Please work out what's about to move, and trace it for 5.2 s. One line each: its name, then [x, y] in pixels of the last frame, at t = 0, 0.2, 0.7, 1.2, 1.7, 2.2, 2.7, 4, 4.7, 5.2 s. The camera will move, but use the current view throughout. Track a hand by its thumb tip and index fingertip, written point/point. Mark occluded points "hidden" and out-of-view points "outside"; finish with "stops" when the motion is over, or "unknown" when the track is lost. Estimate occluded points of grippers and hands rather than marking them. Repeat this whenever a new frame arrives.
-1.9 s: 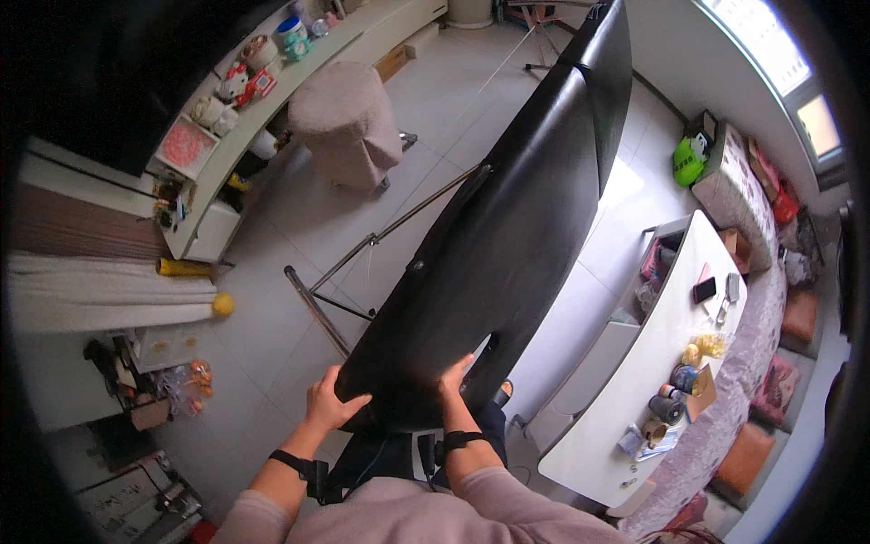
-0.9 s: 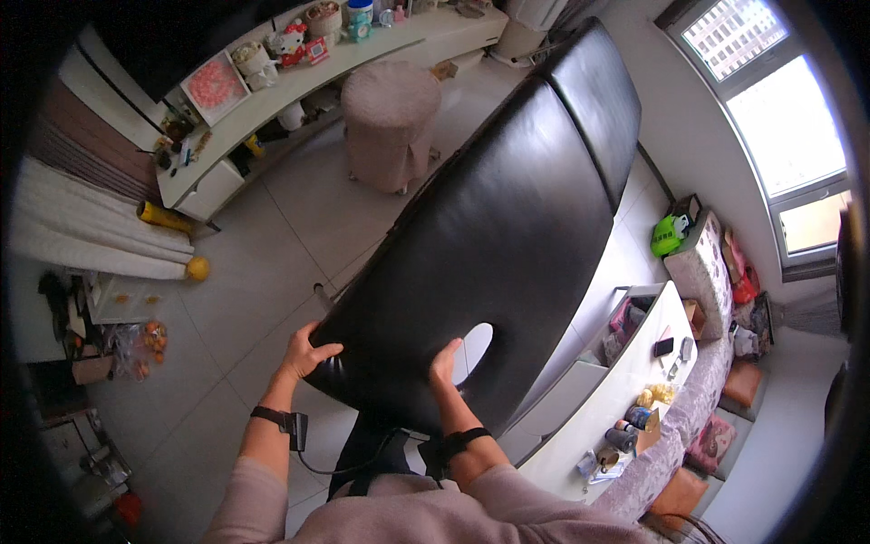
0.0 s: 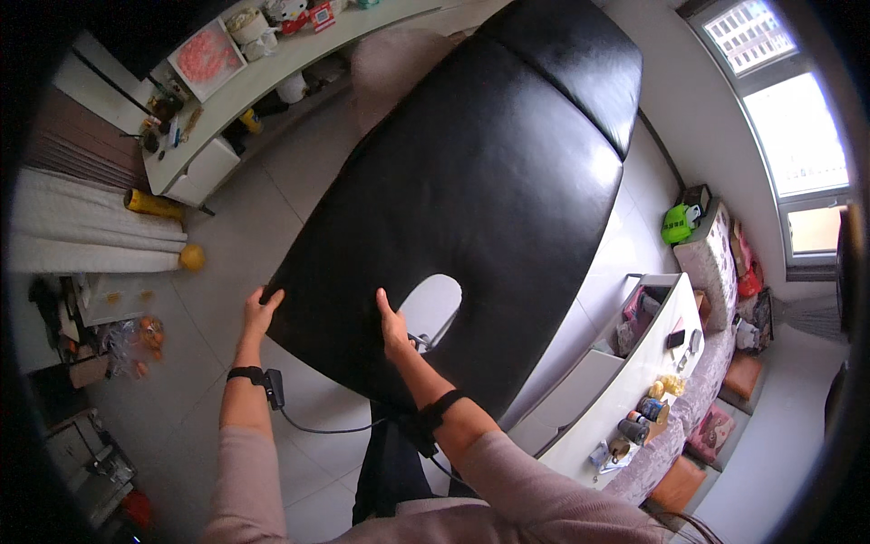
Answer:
black folding massage table: [483, 190] [482, 198] [474, 204] [445, 160] stops
left hand: [281, 289]/[273, 289] [291, 302]/[286, 304] [282, 307]/[262, 304] [377, 417]/[345, 410] [513, 346]/[468, 330] [589, 230]/[577, 203] [596, 162]/[589, 140] [588, 165]/[583, 144] [661, 185]/[645, 179] [627, 150]/[616, 181]
right hand: [380, 291]/[393, 307] [377, 303]/[391, 315] [390, 329]/[397, 331] [587, 365]/[570, 365] [653, 359]/[644, 357] [655, 297]/[648, 299] [566, 249]/[569, 248] [638, 232]/[637, 235] [717, 265]/[718, 264] [708, 178]/[706, 178]

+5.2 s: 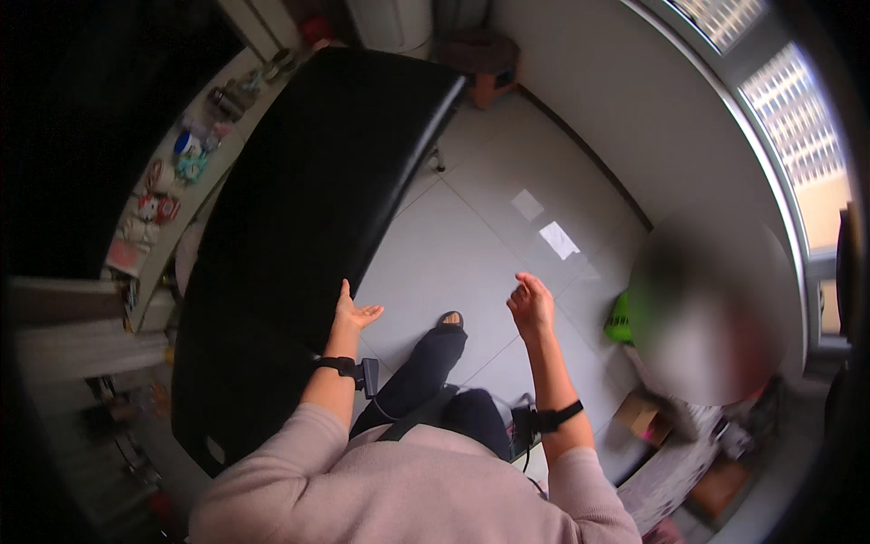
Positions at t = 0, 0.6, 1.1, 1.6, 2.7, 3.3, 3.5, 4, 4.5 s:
black folding massage table: [292, 231] [325, 221] [324, 221] [305, 261] [323, 284] [325, 283] [350, 257] [363, 241] [375, 227]
left hand: [343, 277]/[366, 307] [354, 302]/[372, 295] [358, 304]/[370, 299] [361, 304]/[369, 293] [373, 332]/[382, 318] [385, 341]/[391, 325] [381, 346]/[394, 330] [418, 313]/[428, 310] [422, 313]/[431, 310]
right hand: [526, 274]/[521, 276] [468, 140]/[465, 160] [486, 136]/[468, 146] [494, 146]/[478, 150] [514, 178]/[502, 181] [566, 194]/[559, 196] [577, 175]/[573, 177] [515, 118]/[511, 125] [480, 107]/[474, 135]

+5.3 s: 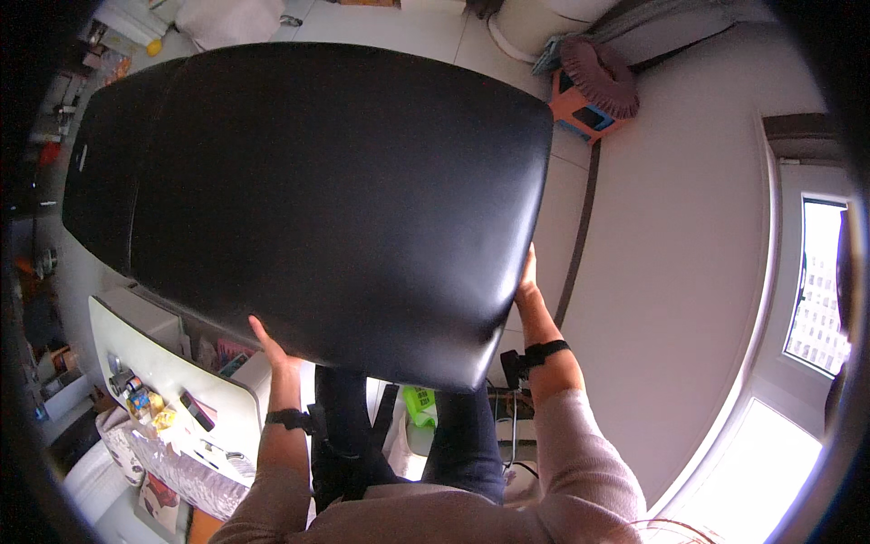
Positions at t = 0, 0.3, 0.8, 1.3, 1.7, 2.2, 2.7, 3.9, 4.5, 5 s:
black folding massage table: [306, 204] [330, 209] [349, 201] [321, 207] [280, 176] stops
left hand: [247, 320]/[272, 310] [276, 336]/[300, 323] [278, 335]/[300, 323] [292, 331]/[245, 332] [304, 330]/[251, 269] [281, 331]/[239, 268] [281, 345]/[248, 287] [139, 281]/[121, 254] [134, 291]/[124, 256] [75, 284]/[84, 284]
right hand: [525, 235]/[503, 233] [549, 250]/[530, 247] [559, 253]/[537, 251] [549, 250]/[557, 255] [445, 267]/[456, 256] [450, 269]/[461, 258] [452, 275]/[466, 276] [176, 283]/[182, 246] [187, 282]/[194, 243] [96, 212]/[95, 216]

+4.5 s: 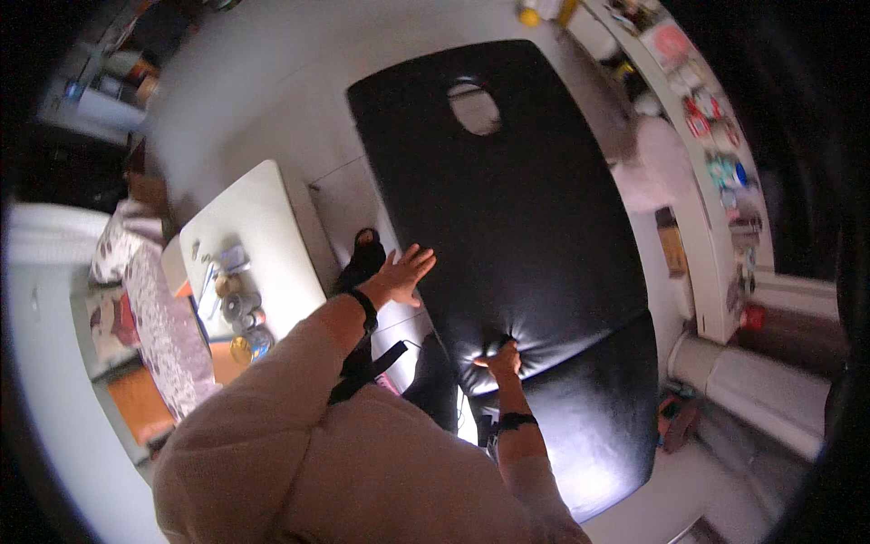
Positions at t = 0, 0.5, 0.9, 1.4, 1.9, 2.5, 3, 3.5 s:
left hand: [413, 304]/[431, 254] [301, 152]/[299, 150] [217, 135]/[220, 140] [198, 51]/[194, 49] [175, 27]/[174, 27] outside outside outside
right hand: [476, 361]/[510, 343] [435, 148]/[436, 157] [238, 79]/[238, 85] [193, 49]/[198, 54] [175, 21]/[177, 28] outside outside outside

